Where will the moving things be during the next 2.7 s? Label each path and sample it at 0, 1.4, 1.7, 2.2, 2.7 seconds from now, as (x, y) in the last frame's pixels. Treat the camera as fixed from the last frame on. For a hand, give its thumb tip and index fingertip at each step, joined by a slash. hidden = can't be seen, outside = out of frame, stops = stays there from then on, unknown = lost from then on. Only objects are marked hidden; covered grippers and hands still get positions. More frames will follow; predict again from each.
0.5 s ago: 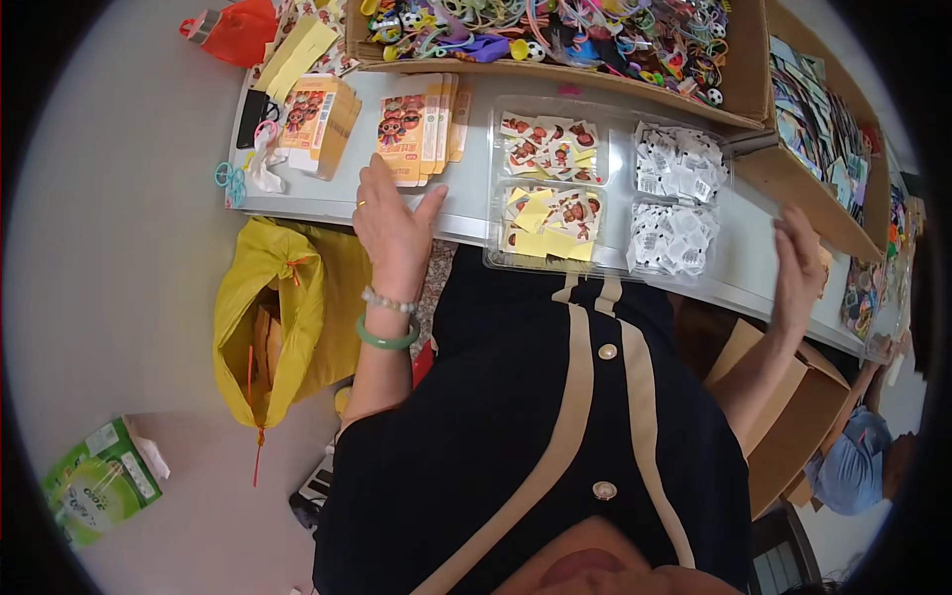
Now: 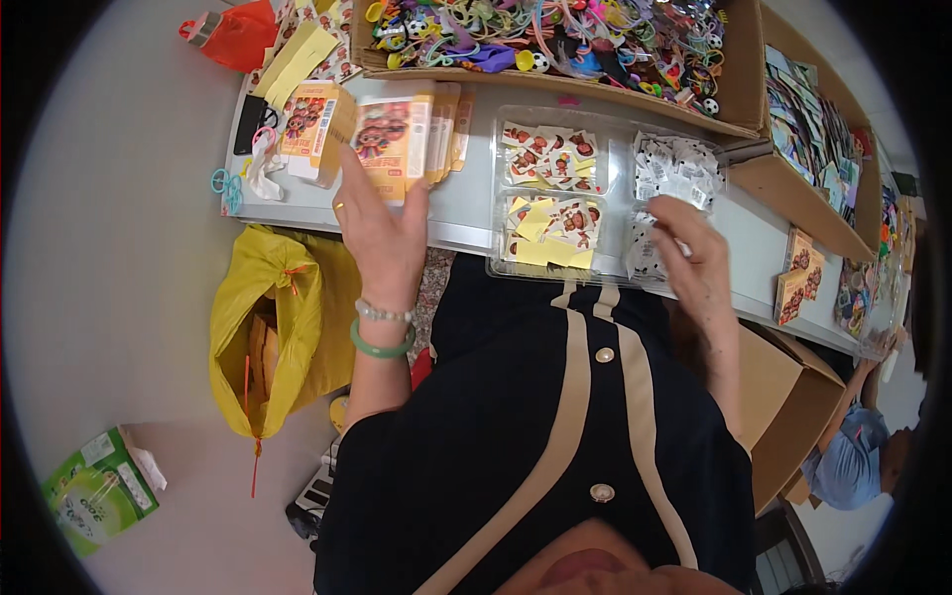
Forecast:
orange printed cardboard packaging box: (387, 147) (570, 249) (587, 261) (593, 279) (595, 275)
left hand: (431, 190)/(361, 147) (589, 261)/(588, 227) (571, 240)/(581, 222) (579, 257)/(578, 233) (583, 261)/(582, 223)
right hand: (656, 234)/(651, 210) (603, 254)/(591, 224) (612, 262)/(611, 227) (616, 272)/(609, 247) (614, 292)/(611, 264)

